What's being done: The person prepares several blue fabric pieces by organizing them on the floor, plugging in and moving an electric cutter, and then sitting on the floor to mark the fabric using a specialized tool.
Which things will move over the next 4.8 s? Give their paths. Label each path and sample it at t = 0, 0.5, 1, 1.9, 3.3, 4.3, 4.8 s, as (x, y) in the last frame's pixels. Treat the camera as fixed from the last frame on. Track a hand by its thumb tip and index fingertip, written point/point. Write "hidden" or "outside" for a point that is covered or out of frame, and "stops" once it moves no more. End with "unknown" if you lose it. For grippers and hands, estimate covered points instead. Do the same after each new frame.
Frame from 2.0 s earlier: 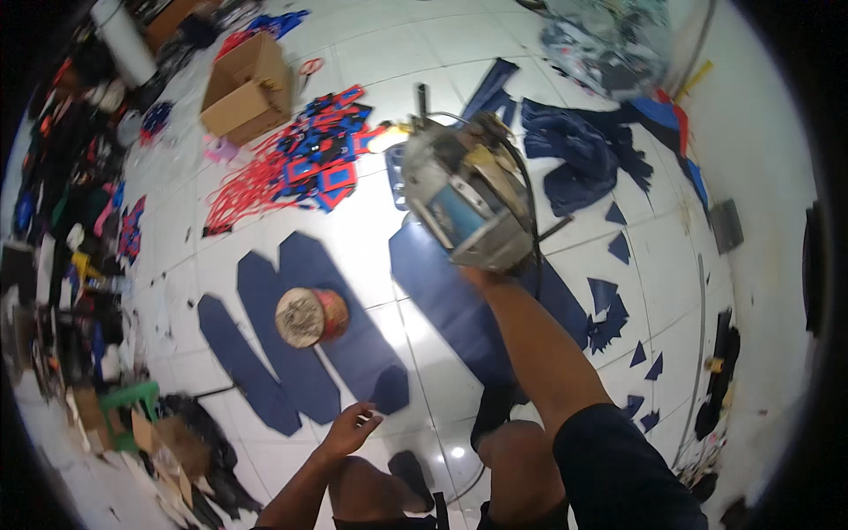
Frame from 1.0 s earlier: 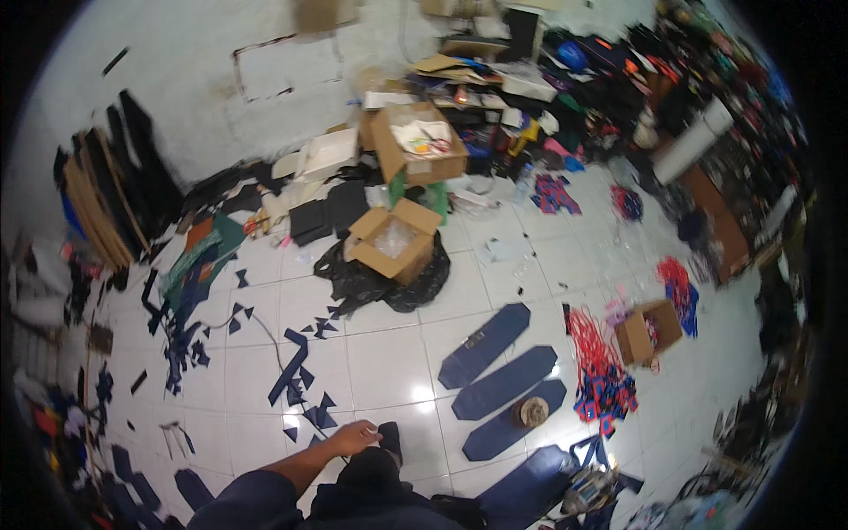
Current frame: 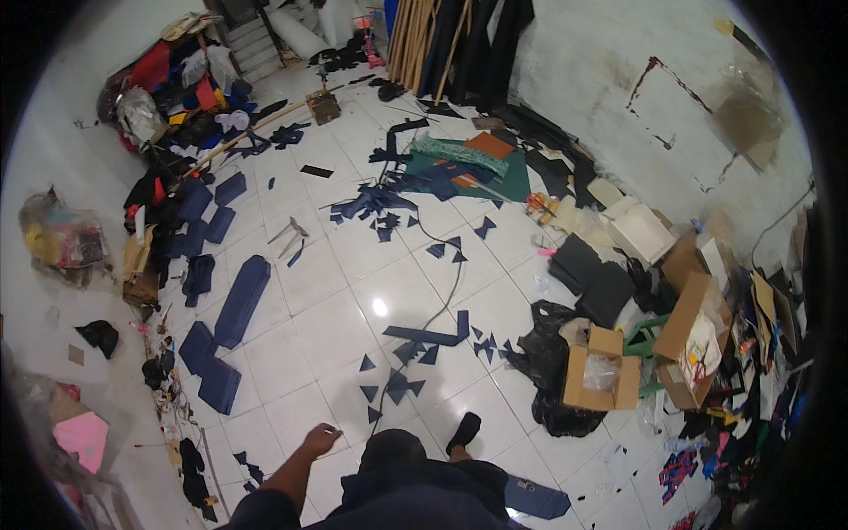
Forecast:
left hand: (341, 432)/(333, 432) (345, 482)/(338, 482) (334, 433)/(336, 438) (274, 301)/(276, 312) (270, 142)/(271, 144) (364, 68)/(366, 69) (422, 23)/(422, 26)
right hand: (519, 508)/(517, 513) (550, 385)/(550, 389) (512, 342)/(520, 347) (347, 175)/(356, 177) (362, 84)/(366, 89) (430, 76)/(429, 79) (435, 52)/(437, 54)

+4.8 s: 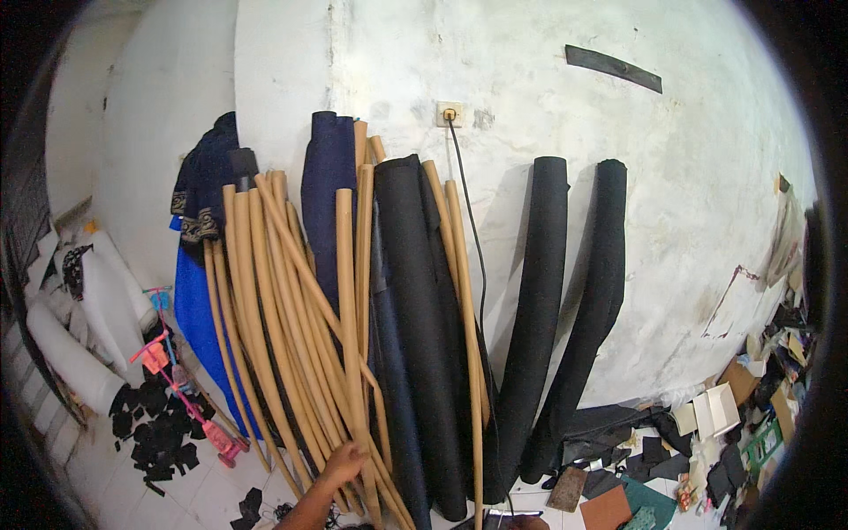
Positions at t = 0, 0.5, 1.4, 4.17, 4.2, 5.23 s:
black power cord: (482, 311) (482, 311) (490, 208) hidden hidden hidden
left hand: (383, 455)/(375, 451) (430, 279)/(390, 257) (438, 275)/(402, 256) unknown
right hand: (519, 528)/(522, 524) (475, 284)/(485, 282) (462, 113)/(464, 109) unknown

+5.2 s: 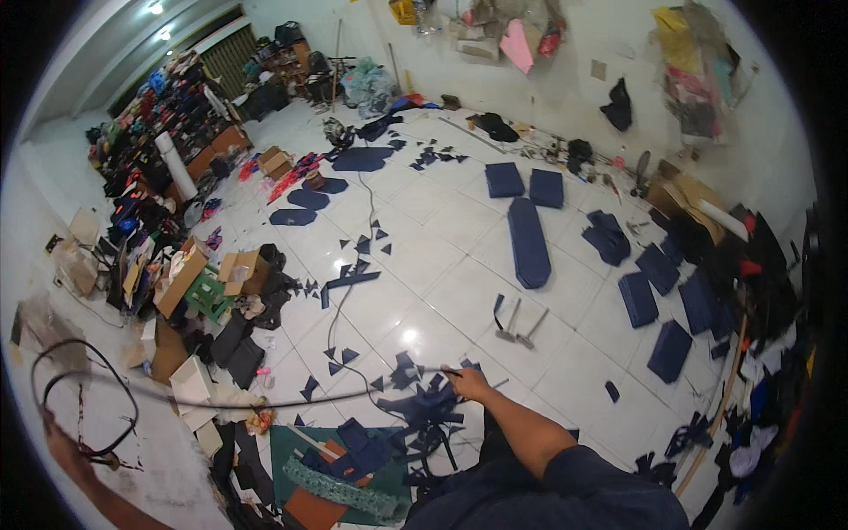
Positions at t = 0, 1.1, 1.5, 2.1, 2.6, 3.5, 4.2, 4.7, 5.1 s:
black power cord: (90, 397) (293, 193) (240, 130) (343, 124) (332, 96) (209, 116) (354, 99) (311, 95) (263, 93)
left hand: (50, 397)/(58, 400) (261, 178)/(253, 173) (191, 151)/(185, 148) (338, 128)/(341, 136) (322, 101)/(324, 107) unknown
right hand: (440, 376)/(447, 382) (395, 242)/(400, 241) (396, 183)/(401, 183) (332, 112)/(331, 122) (350, 88)/(345, 90) (398, 143)/(401, 145) (347, 97)/(345, 99) (370, 118)/(371, 118) (378, 131)/(380, 131)

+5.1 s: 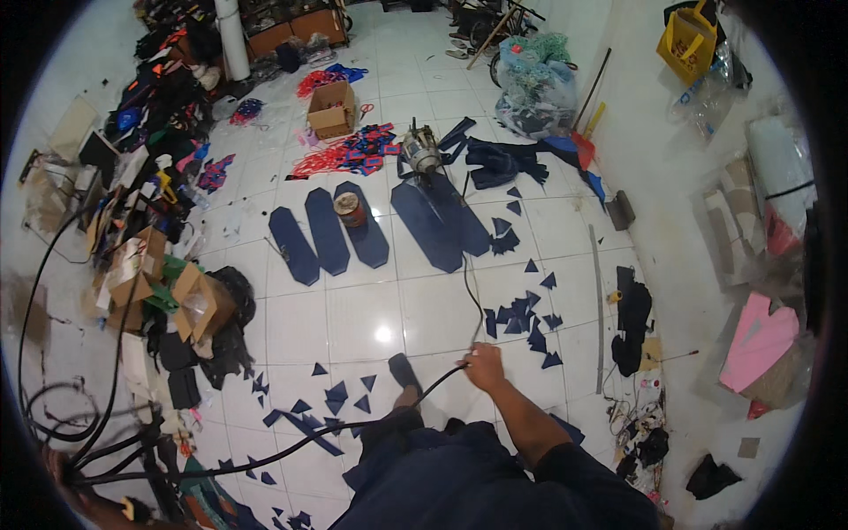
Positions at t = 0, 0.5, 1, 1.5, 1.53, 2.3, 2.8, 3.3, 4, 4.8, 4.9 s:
black power cord: (86, 417) (238, 315) (379, 198) (351, 239) (350, 241) (342, 256) (361, 211) (312, 195) (378, 192) (397, 208) (397, 211)
right hand: (467, 364)/(470, 363) (387, 254)/(412, 257) (369, 223)/(356, 216) (482, 204)/(480, 199) (490, 206)/(489, 202) (507, 220)/(511, 224) (485, 219)/(480, 207) (440, 216)/(439, 212) (415, 174)/(419, 172) (428, 147)/(438, 152) (429, 147)/(438, 152)

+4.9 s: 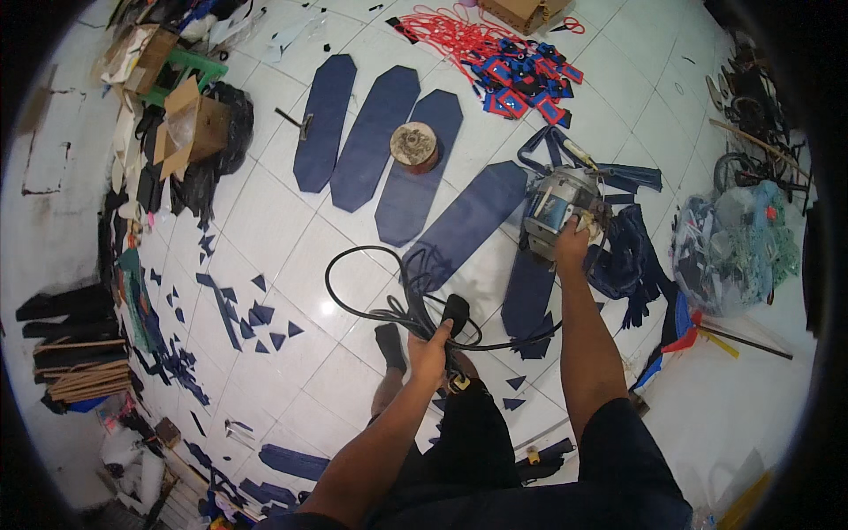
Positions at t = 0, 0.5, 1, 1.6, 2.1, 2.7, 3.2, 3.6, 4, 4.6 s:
electric fabric cutter: (562, 213) (535, 255) (494, 324) (459, 381) (460, 383) (460, 380) (460, 379) (464, 383) (453, 418) (472, 438)
black power cord: (408, 309) (397, 313) (352, 339) (364, 352) (351, 379) (355, 382) (349, 378) (363, 380) (377, 395) (415, 409)
left hand: (446, 321)/(440, 326) (419, 344)/(414, 343) (353, 361)/(350, 355) (345, 363)/(338, 361) (334, 386)/(326, 389) (342, 393)/(335, 394) (335, 389)/(329, 390) (345, 397)/(340, 398) (369, 424)/(364, 410) (399, 441)/(395, 431)
right hand: (571, 216)/(575, 228) (547, 263)/(551, 273) (481, 345)/(488, 351) (435, 392)/(441, 396) (431, 389)/(445, 389) (428, 394)/(442, 391) (426, 394)/(440, 393) (429, 398)/(445, 393) (433, 432)/(447, 424) (446, 449)/(443, 452)

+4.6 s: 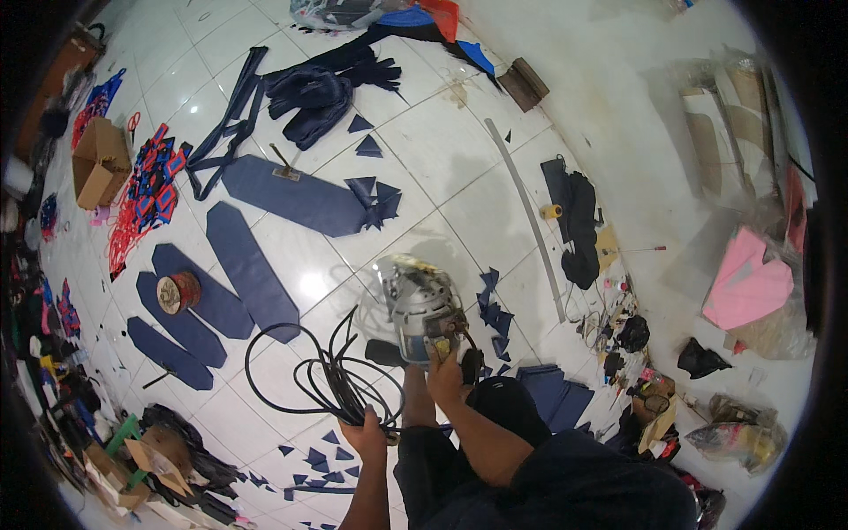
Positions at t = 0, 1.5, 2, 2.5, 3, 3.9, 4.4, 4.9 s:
electric fabric cutter: (424, 313) (502, 105) (498, 75) (499, 61) (510, 59) (566, 92) (577, 77) (577, 77)
black power cord: (331, 378) (445, 150) (450, 94) (458, 92) (525, 106) (559, 118) (594, 119) (598, 98)
left hand: (369, 407)/(357, 407) (445, 166)/(439, 168) (454, 109)/(449, 110) (477, 110)/(469, 111) (537, 108)/(536, 115) (581, 120)/(577, 127) (600, 121)/(609, 122) (607, 100)/(608, 121)
right hand: (433, 349)/(449, 349) (493, 112)/(497, 130) (493, 83)/(500, 100) (499, 70)/(508, 81) (523, 68)/(528, 73) (586, 110)/(591, 109) (631, 142)/(614, 119) (622, 95)/(604, 86)

